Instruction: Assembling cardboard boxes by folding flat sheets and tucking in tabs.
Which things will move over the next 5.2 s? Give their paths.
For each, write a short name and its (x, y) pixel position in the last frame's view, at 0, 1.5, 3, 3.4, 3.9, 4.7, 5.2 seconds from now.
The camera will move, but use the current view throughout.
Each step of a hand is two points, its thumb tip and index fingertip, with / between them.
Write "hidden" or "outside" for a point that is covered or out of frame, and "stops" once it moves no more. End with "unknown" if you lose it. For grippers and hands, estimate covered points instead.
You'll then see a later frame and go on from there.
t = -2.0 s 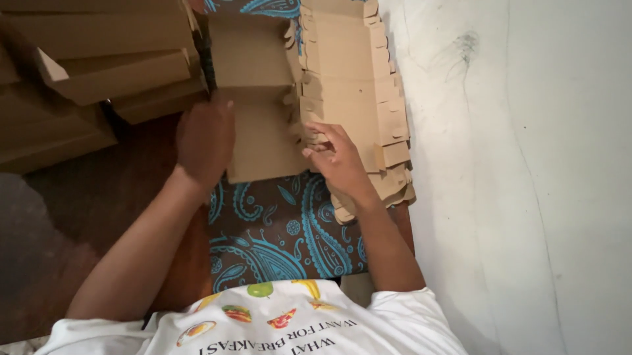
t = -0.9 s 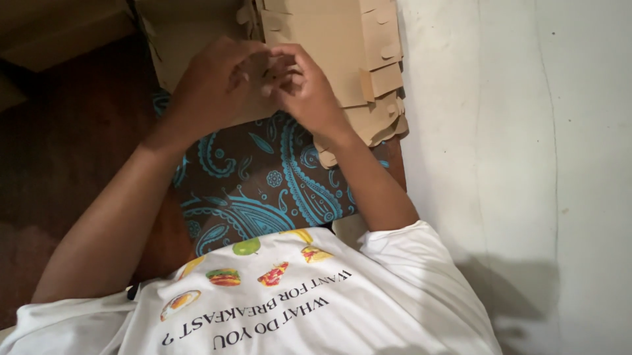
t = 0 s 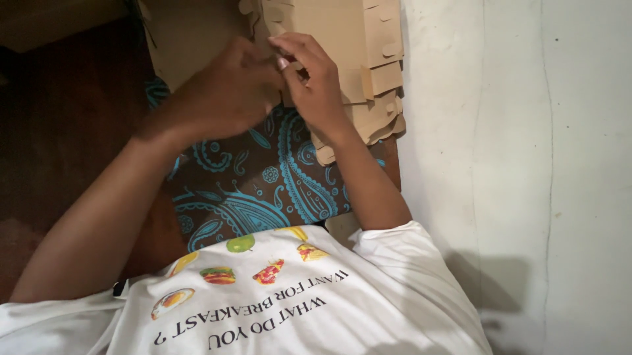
brown cardboard box with scalloped lid: (205, 35) (204, 38) (213, 30) (200, 30) (190, 19) (193, 24) (194, 24)
left hand: (267, 103)/(285, 92) (258, 71)/(262, 59) (208, 55)/(201, 41) (155, 62)/(151, 63) (155, 67)/(163, 75) (163, 75)/(164, 83) (143, 71)/(150, 69)
right hand: (283, 59)/(269, 39) (275, 65)/(270, 40) (278, 59)/(275, 51) (180, 102)/(169, 81) (210, 77)/(164, 70) (209, 82)/(177, 75) (199, 82)/(171, 79)

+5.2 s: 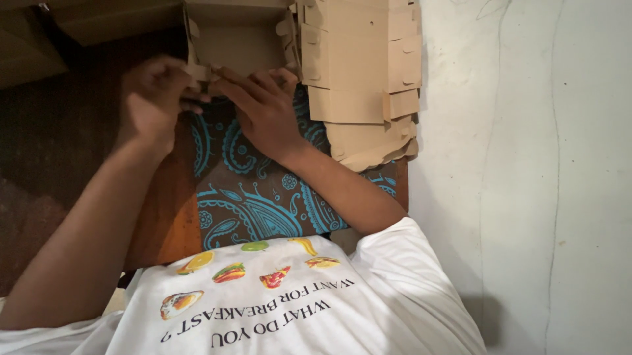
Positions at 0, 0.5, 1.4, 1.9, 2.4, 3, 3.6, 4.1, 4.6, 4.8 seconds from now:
brown cardboard box with scalloped lid: (241, 39) (243, 40) (251, 69) (260, 77) (263, 79) (256, 84) stops
left hand: (187, 76)/(194, 75) (211, 84)/(202, 84) (210, 89)/(196, 78) (196, 68)/(199, 22) (198, 67)/(207, 26) (212, 126)/(215, 79) (220, 129)/(221, 85) (246, 135)/(223, 84) (248, 123)/(242, 71) (248, 128)/(244, 74)
right hand: (239, 90)/(215, 85) (246, 91)/(207, 88) (294, 38)/outside (324, 79)/(330, 40) (316, 81)/(331, 40) (306, 107)/(295, 106) (320, 129)/(304, 109) (279, 132)/(288, 78) (276, 127)/(305, 65) (275, 130)/(294, 66)

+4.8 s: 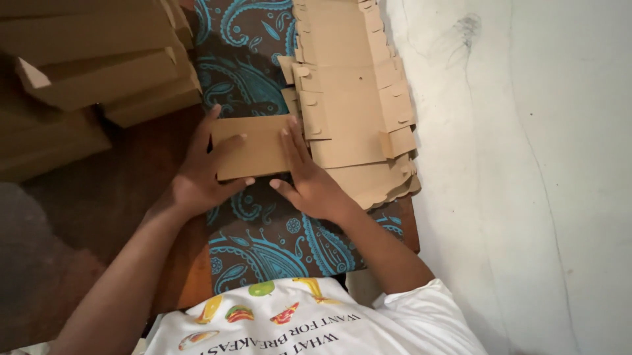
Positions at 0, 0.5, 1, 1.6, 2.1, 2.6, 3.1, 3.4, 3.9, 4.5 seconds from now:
brown cardboard box with scalloped lid: (253, 147) (256, 149) (256, 150) (261, 168) hidden hidden hidden hidden hidden hidden
flat die-cut cardboard sheet: (349, 75) (349, 75) (349, 75) (349, 75) (349, 75) (349, 75) (349, 75) (349, 75) (349, 75) (351, 93)
left hand: (250, 180)/(244, 136) (259, 189)/(238, 134) (244, 187)/(229, 131) (256, 208)/(257, 167) unknown
right hand: (269, 180)/(281, 127) (293, 151)/(296, 138) (287, 176)/(304, 121) (297, 203)/(308, 141) (322, 200)/(319, 131) (321, 193)/(311, 133) (328, 178)/(328, 126) (331, 142)/(345, 115) (319, 155)/(328, 127) (372, 125)/(370, 128)

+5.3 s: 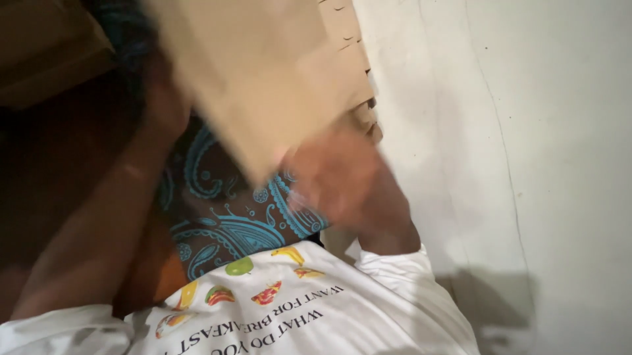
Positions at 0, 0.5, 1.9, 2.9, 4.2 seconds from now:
flat die-cut cardboard sheet: (252, 74) (199, 174) (227, 136) (230, 116) (226, 80)
left hand: (195, 53)/(191, 48) (129, 20)/(187, 26) (179, 43)/(185, 34) (195, 37)/(198, 60) (180, 37)/(203, 62)
right hand: (328, 177)/(312, 149) (241, 80)/(235, 49) (253, 42)/(259, 54) (260, 35)/(264, 56) (260, 34)/(261, 55)

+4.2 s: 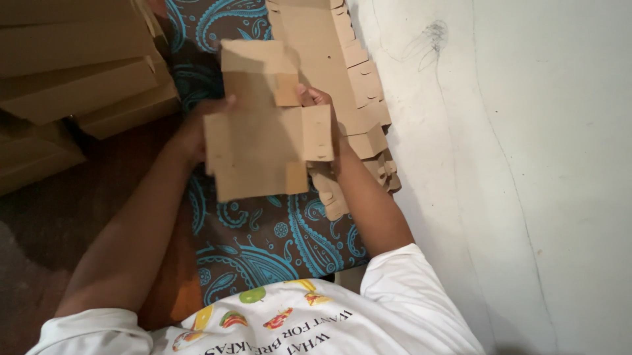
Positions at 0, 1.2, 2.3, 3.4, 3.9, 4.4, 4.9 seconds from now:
flat die-cut cardboard sheet: (262, 120) (261, 63) (244, 111) (242, 148) (243, 151) (244, 151) (244, 159)
left hand: (230, 87)/(245, 108) (236, 94)/(241, 110) (221, 175)/(204, 160) (222, 242)/(230, 230) (217, 213)/(220, 200) (232, 230)/(225, 204) (229, 241)/(226, 216)
right hand: (295, 88)/(294, 105) (298, 84)/(289, 91) (284, 160)/(295, 131) (283, 233)/(274, 228) (274, 204)/(271, 193) (267, 225)/(274, 201) (268, 232)/(272, 211)

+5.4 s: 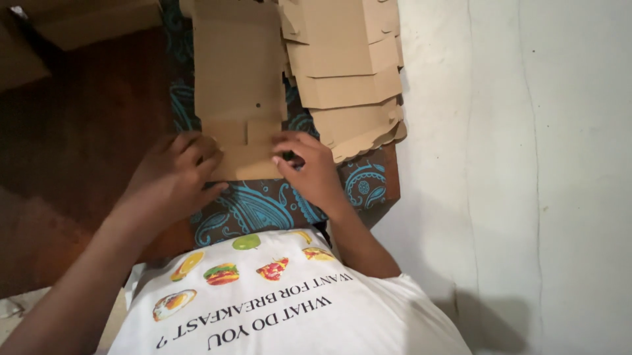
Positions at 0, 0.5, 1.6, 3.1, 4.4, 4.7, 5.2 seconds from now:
flat die-cut cardboard sheet: (240, 93) (241, 92) (232, 77) (231, 81) (232, 74) (228, 80) (232, 119)
left hand: (223, 182)/(219, 157) (219, 182)/(217, 156) (207, 111)/(199, 102) (221, 127)/(208, 81) (235, 118)/(223, 67) (218, 129)/(234, 130) (196, 99)/(196, 86)
right hand: (275, 160)/(273, 148) (269, 174)/(260, 156) (267, 114)/(275, 108) (239, 137)/(253, 88) (243, 31)/(238, 25) (249, 46)/(242, 19) (258, 47)/(251, 43)

